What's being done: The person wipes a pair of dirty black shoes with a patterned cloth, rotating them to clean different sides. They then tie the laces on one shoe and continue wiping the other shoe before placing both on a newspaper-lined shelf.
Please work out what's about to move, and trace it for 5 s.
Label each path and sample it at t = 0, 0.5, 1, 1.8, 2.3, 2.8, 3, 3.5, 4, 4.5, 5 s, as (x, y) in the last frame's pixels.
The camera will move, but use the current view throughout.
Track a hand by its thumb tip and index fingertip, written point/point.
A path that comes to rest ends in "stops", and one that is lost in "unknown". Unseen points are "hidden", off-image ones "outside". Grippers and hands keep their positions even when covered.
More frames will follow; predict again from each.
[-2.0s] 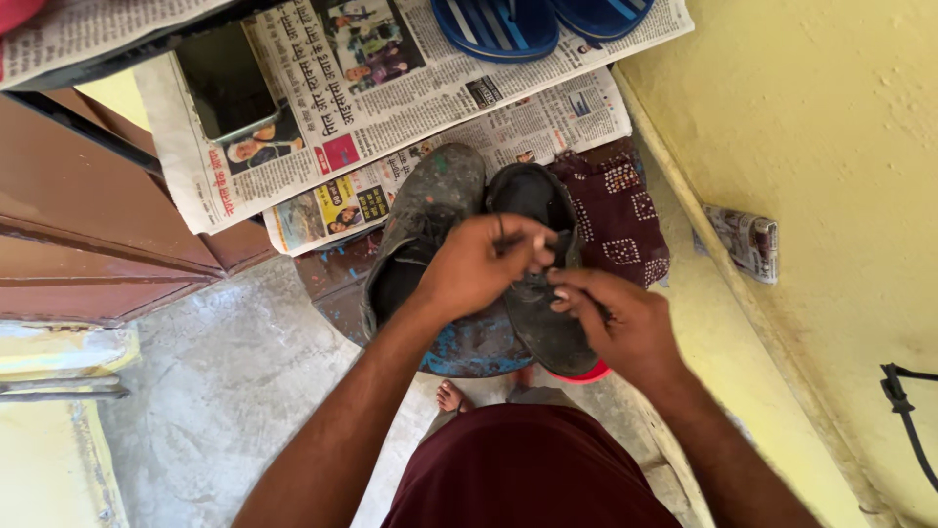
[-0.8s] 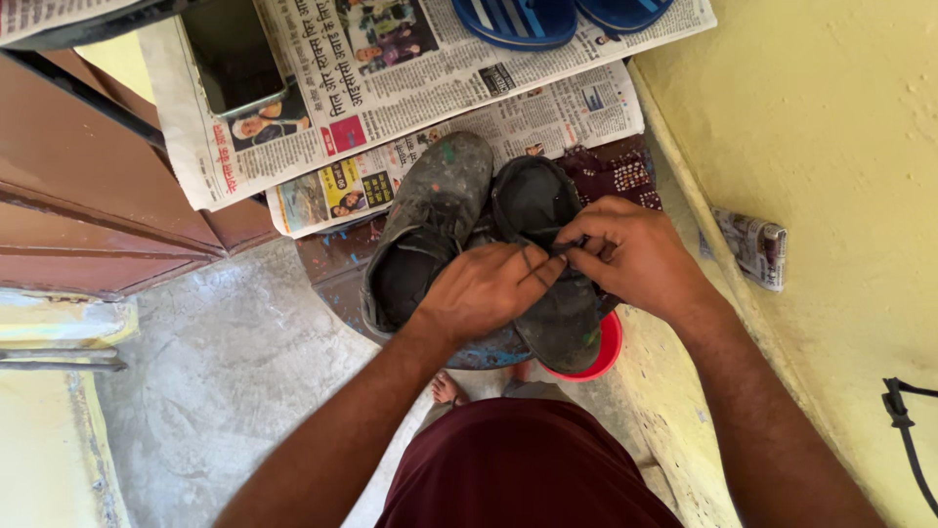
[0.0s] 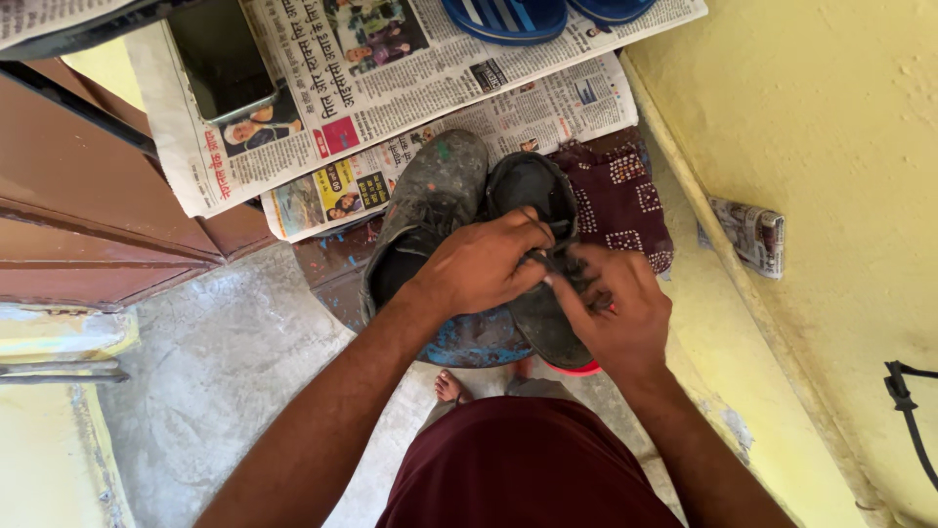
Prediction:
left hand: (538, 269)/(546, 247) (520, 252)/(532, 238) (498, 255)/(493, 244) (545, 272)/(531, 256) (543, 277)/(547, 230) (546, 274)/(554, 197) (537, 271)/(549, 194) (534, 253)/(550, 209) (542, 233)/(556, 210) (535, 239)/(535, 216) (535, 247)/(534, 213)
right hand: (556, 281)/(573, 252) (575, 262)/(575, 272) (589, 258)/(590, 267) (561, 258)/(565, 247) (553, 254)/(548, 250) (553, 254)/(550, 244) (564, 256)/(556, 243) (566, 265)/(560, 244) (547, 255)/(559, 239) (553, 256)/(558, 240) (560, 272)/(555, 258)

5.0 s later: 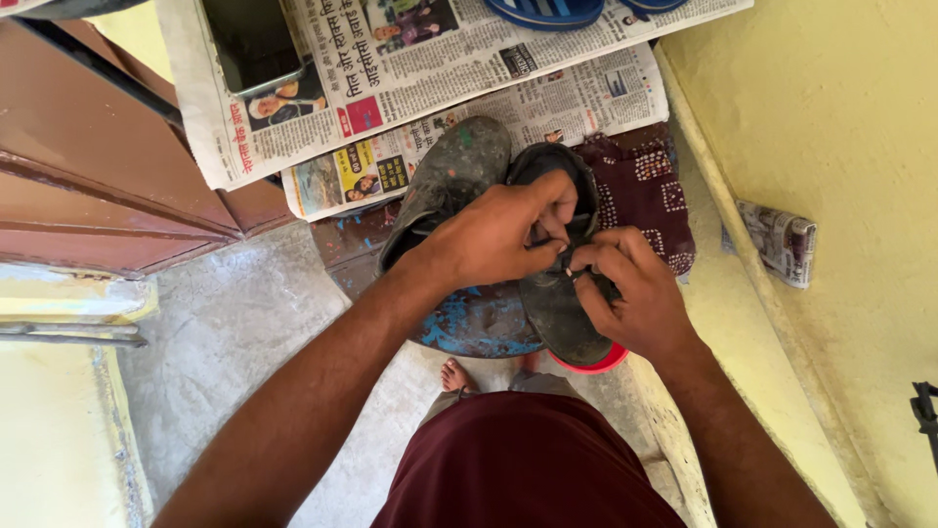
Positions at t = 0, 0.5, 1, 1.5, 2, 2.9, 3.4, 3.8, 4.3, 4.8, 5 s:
left hand: (558, 249)/(560, 215) (560, 246)/(560, 226) (559, 241)/(560, 218) (549, 233)/(542, 219) (546, 230)/(540, 221) (539, 228)/(538, 220) (526, 222)/(523, 209) (528, 234)/(513, 214) (541, 257)/(548, 221) (586, 265)/(565, 232) (589, 264)/(574, 231)
right hand: (581, 276)/(577, 262) (569, 290)/(576, 272) (569, 297)/(579, 285) (563, 313)/(583, 305) (592, 304)/(603, 303) (568, 269)/(586, 261) (594, 268)/(601, 257) (607, 261)/(614, 249) (614, 263)/(624, 249) (592, 328)/(616, 311) (595, 329)/(613, 308)

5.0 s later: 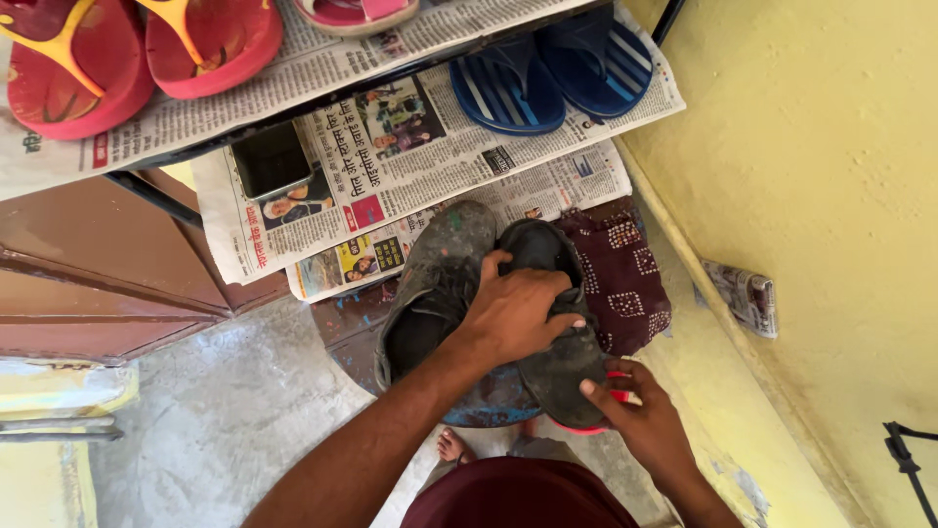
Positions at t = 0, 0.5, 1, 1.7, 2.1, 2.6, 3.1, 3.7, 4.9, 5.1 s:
black laced shoe: (553, 324) (569, 299) (396, 316) (285, 347) (329, 311) (339, 308) (349, 319) stops
dusty paint-spotted black shoe: (437, 290) (437, 290) (402, 292) (360, 295) (426, 311) (433, 319) (426, 334) (479, 338) (513, 445) (508, 471)
maroon patterned cloth: (617, 277) (617, 277) (617, 277) (617, 277) (617, 277) (617, 277) (617, 277) (589, 268) (625, 330) (628, 332)
left hand: (577, 324)/(561, 295) (597, 325)/(585, 290) (389, 413)/(393, 368) (286, 379)/(289, 340) (336, 321)/(334, 287) (342, 304)/(333, 271) (422, 352)/(416, 329) (496, 327)/(509, 328) (461, 357)/(561, 326) (474, 381)/(554, 333)
right hand: (589, 384)/(605, 364) (654, 353)/(621, 357) (485, 317)/(496, 273) (493, 278)/(458, 236) (544, 303)/(508, 259) (533, 312)/(486, 276) (496, 321)/(462, 281) (568, 319)/(600, 248) (653, 361)/(694, 291) (602, 361)/(683, 294)

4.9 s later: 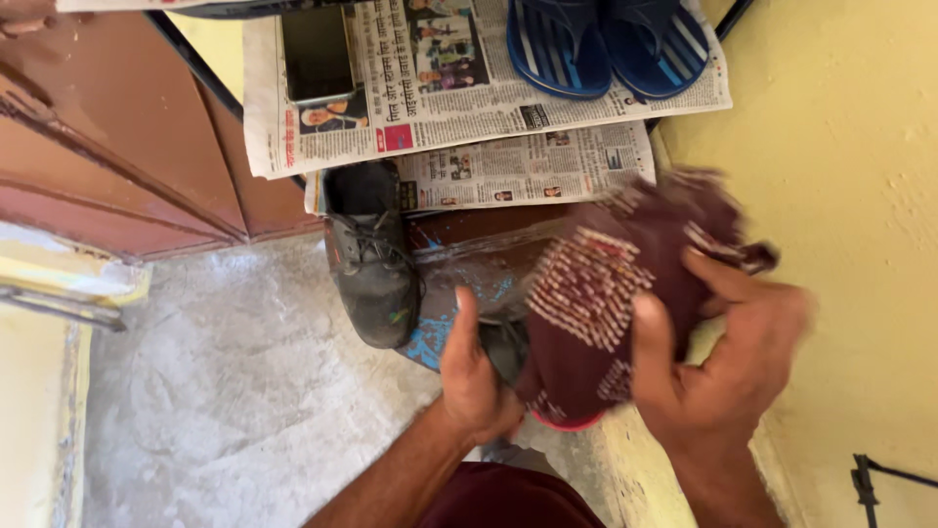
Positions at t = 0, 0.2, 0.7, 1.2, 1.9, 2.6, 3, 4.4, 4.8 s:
dusty paint-spotted black shoe: (510, 334) (522, 332) (496, 297) (461, 359) (444, 399) (455, 405) (514, 369) (524, 279) (571, 329)
maroon patterned cloth: (623, 293) (614, 292) (510, 365) (572, 272) (523, 430) (591, 420) (530, 459) (538, 401) (703, 493)
left hand: (463, 288)/(563, 279) (473, 306)/(556, 281) (414, 292)/(498, 277) (437, 445)/(496, 364) (372, 412)/(503, 370) (404, 434)/(511, 383) (342, 368)/(493, 315) (326, 268)/(468, 203) (375, 279)/(562, 265)
right hand: (648, 311)/(699, 254) (601, 297)/(692, 233) (517, 393)/(575, 329) (620, 287)/(639, 260) (534, 422)/(534, 404) (571, 384)/(612, 322) (541, 452)/(573, 410) (516, 453)/(537, 385) (658, 485)/(667, 426)

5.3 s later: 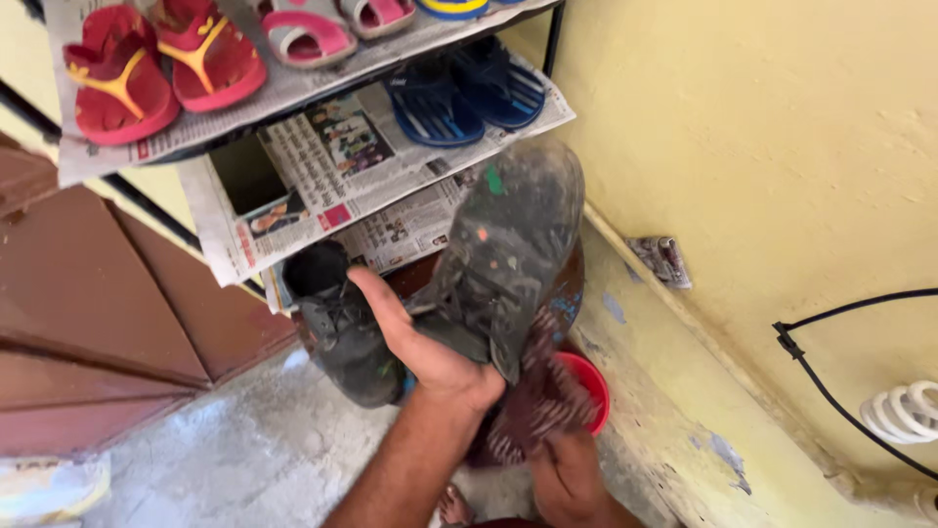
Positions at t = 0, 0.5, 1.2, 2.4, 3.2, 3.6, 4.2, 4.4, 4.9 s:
dusty paint-spotted black shoe: (506, 261) (497, 261) (462, 349) (451, 393) (461, 348) (495, 285) (504, 290) (523, 315) (516, 318)
maroon patterned cloth: (536, 399) (543, 329) (584, 275) (561, 355) (555, 285) (561, 298) (572, 378) (576, 380) (593, 385)
left hand: (354, 273)/(468, 218) (366, 287)/(449, 234) (563, 435)/(565, 381) (520, 475)/(539, 446) (363, 360)/(478, 316) (353, 306)/(484, 240) (405, 277)/(491, 237) (448, 293)/(518, 272) (500, 276)/(520, 300)
right hand: (539, 429)/(524, 394) (539, 384)/(541, 340) (595, 285)/(590, 241) (593, 360)/(543, 336) (592, 294)/(564, 259) (569, 329)/(586, 282) (596, 376)/(583, 362) (606, 374)/(590, 366) (628, 380)/(612, 367)

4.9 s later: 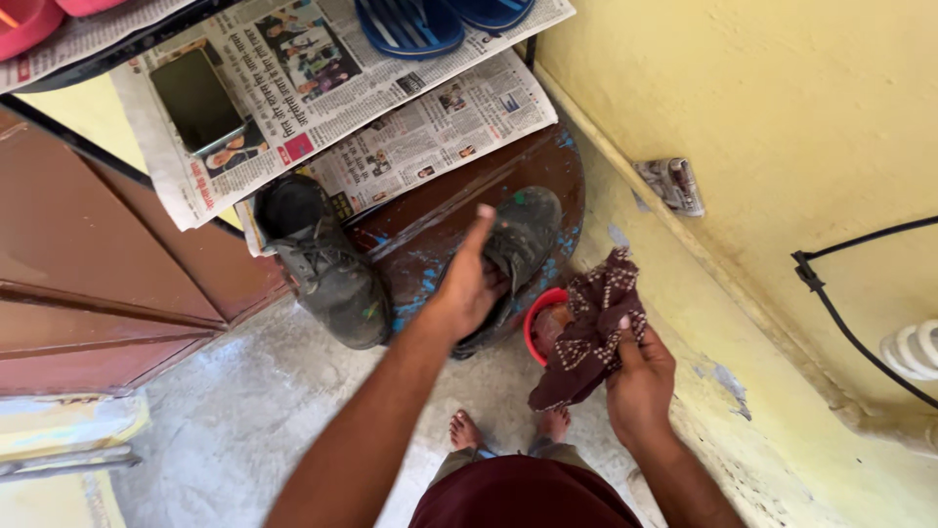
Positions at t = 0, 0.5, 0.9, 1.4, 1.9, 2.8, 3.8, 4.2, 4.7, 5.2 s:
dusty paint-spotted black shoe: (507, 264) (492, 268) (491, 269) (505, 257) (521, 279) (487, 213) (454, 252) (465, 304) (458, 284) (471, 264)
maroon patterned cloth: (589, 331) (574, 329) (558, 331) (505, 218) (552, 231) (565, 262) (582, 225) (526, 229) (549, 235) (579, 203)
left hand: (488, 221)/(513, 244) (424, 354)/(441, 336) (440, 370)/(461, 334) (516, 280)/(525, 287) (526, 250)/(546, 246) (422, 203)/(452, 202) (434, 242)/(448, 236) (494, 370)/(475, 361) (440, 373)/(434, 376) (434, 347)/(428, 346)
right hand: (626, 325)/(609, 312) (608, 316)/(588, 307) (586, 312)/(568, 309) (521, 239)/(520, 205) (555, 273)/(547, 228) (541, 319)/(547, 284) (572, 260)/(570, 226) (538, 241)/(532, 209) (543, 265)/(537, 233) (584, 228)/(593, 201)

